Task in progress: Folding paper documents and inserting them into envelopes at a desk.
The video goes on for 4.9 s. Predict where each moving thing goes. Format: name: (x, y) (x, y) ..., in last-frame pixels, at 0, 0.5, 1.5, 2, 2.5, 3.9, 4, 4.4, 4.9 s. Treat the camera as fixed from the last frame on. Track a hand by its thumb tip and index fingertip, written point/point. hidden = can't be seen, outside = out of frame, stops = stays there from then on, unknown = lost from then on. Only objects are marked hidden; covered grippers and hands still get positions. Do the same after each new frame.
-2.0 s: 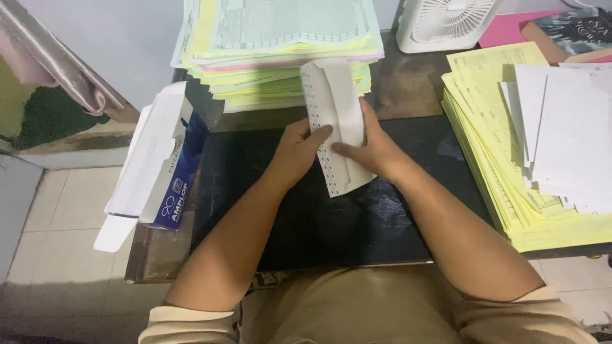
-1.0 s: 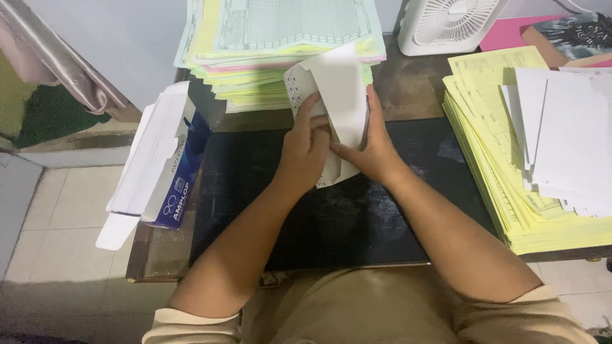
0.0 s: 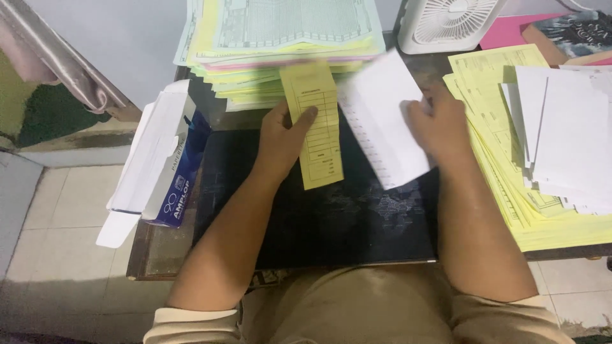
white envelope: (387, 119) (399, 133) (432, 129) (418, 165) stops
yellow printed form: (315, 124) (318, 123) (334, 124) (338, 123) (333, 111) (339, 95) (338, 100) (334, 123) (336, 119)
left hand: (319, 106)/(316, 109) (319, 114)/(320, 107) (331, 119)/(329, 107) (319, 116)/(317, 101) (285, 106)/(289, 86) (236, 81)/(252, 91) (238, 83)/(253, 90) (249, 95)/(257, 102) (247, 83)/(258, 101)
right hand: (410, 103)/(418, 94) (430, 120)/(431, 101) (375, 113)/(376, 105) (352, 129)/(339, 119) (385, 96)/(380, 98) (446, 80)/(430, 85) (438, 84)/(426, 85) (417, 96)/(409, 95) (427, 82)/(416, 96)

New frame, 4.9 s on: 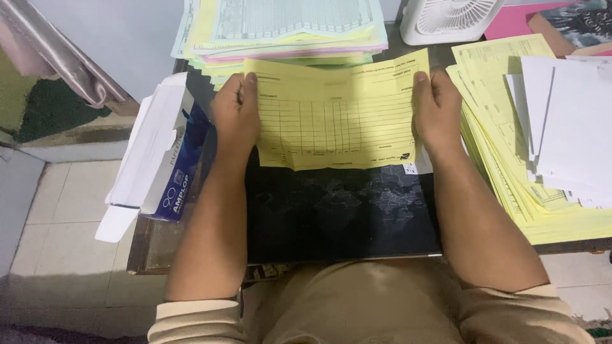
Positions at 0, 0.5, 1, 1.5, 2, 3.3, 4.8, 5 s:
yellow printed form: (337, 113) (349, 98) (342, 79) (347, 75) (342, 79) (318, 159) (325, 191) (324, 191)
left hand: (246, 77)/(257, 94) (241, 72)/(258, 84) (254, 81)/(262, 96) (246, 78)/(248, 105) (244, 86)/(247, 107) (351, 182)/(323, 136) (373, 219)/(355, 157) (335, 198)/(312, 152)
right hand: (430, 75)/(418, 89) (451, 69)/(440, 87) (432, 75)/(427, 79) (450, 72)/(438, 73) (435, 79)/(429, 76) (333, 156)/(341, 126) (351, 191)/(354, 152) (348, 188)/(355, 153)

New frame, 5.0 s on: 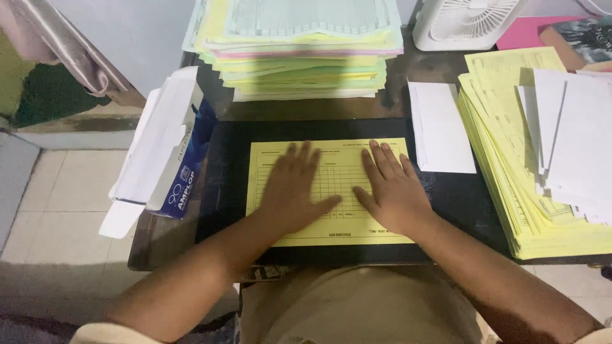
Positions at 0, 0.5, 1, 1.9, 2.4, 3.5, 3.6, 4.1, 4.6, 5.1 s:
yellow printed form: (330, 191) (332, 190) (332, 189) (338, 193) (332, 191) (330, 190) (330, 191) (331, 192) (331, 189) (328, 206)
left hand: (342, 199)/(319, 152) (322, 196)/(296, 153) (315, 200)/(297, 151) (360, 236)/(354, 190) (320, 230)/(284, 183) (310, 213)/(288, 157) (304, 209)/(281, 157) (296, 204)/(253, 153) (312, 251)/(298, 189) (274, 275)/(270, 209)
right hand: (354, 189)/(362, 154) (329, 192)/(327, 155) (285, 199)/(283, 166) (360, 206)/(357, 175) (369, 216)/(384, 182) (356, 193)/(371, 156) (358, 193)/(375, 155) (383, 176)/(399, 152) (355, 235)/(357, 188) (395, 282)/(395, 201)

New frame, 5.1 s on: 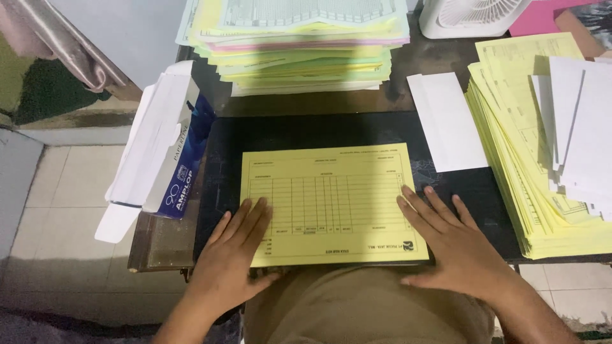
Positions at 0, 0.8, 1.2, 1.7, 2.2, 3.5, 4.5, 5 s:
yellow printed form: (330, 204) (332, 192) (326, 190) (327, 186) (327, 188) (323, 190) (326, 189) (330, 177)
left hand: (276, 274)/(270, 208) (219, 186)/(221, 168) (260, 165)/(236, 128) (348, 206)/(340, 164) (313, 211)/(287, 163) (308, 186)/(283, 140) (278, 176)/(256, 153) (255, 165)/(217, 102)
right hand: (399, 280)/(400, 198) (451, 181)/(466, 207) (403, 163)/(415, 146) (341, 199)/(347, 164) (360, 203)/(370, 165) (312, 193)/(308, 151) (374, 175)/(391, 136) (405, 150)/(405, 122)

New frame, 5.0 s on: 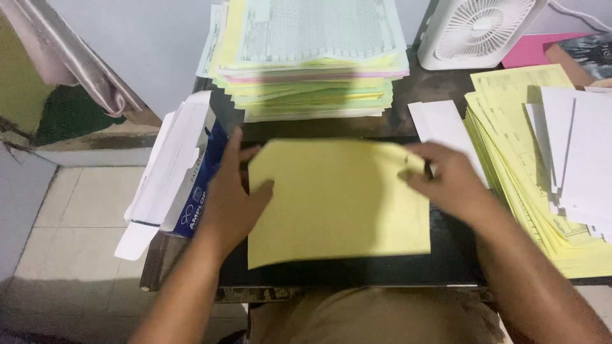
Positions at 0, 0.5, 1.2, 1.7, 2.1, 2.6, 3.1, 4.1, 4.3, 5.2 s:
white envelope: (445, 134) (445, 134) (445, 134) (445, 134) (445, 134) (445, 134) (445, 134) (439, 148) (436, 153) (410, 182)
yellow printed form: (339, 199) (332, 11) (319, 1) (308, 22) (312, 29) stops
blue and white envelope box: (179, 169) (179, 169) (179, 169) (179, 169) (179, 169) (179, 169) (179, 169) (179, 169) (195, 153) (326, 150)
left hand: (271, 186)/(236, 129) (178, 3)/outside (216, 13)/outside (224, 74)/(244, 47) (280, 75)/(282, 49) (302, 74)/(279, 50) (300, 74)/(271, 53) (234, 108)/(219, 91) (221, 154)/(174, 120) (331, 154)/(354, 124)
right hand: (410, 173)/(409, 147) (486, 3)/outside unknown

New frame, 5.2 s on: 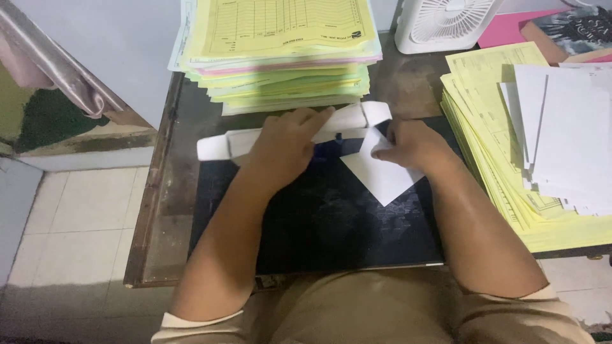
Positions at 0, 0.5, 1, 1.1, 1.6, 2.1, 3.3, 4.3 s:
white envelope: (382, 167) (381, 165) (376, 168) (374, 168) (383, 156) (403, 54) (275, 106) (264, 105)
left hand: (306, 143)/(326, 113) (321, 144)/(320, 115) (324, 150)/(320, 120) (324, 150)/(320, 121) (317, 149)/(313, 125) (325, 148)/(320, 126) stops
right hand: (378, 154)/(391, 143) (374, 157)/(388, 124) (366, 168)/(388, 132) (365, 169)/(386, 135) (381, 145)/(387, 131) (422, 64)/(439, 49) (327, 95)/(310, 87) (339, 81)/(314, 78)

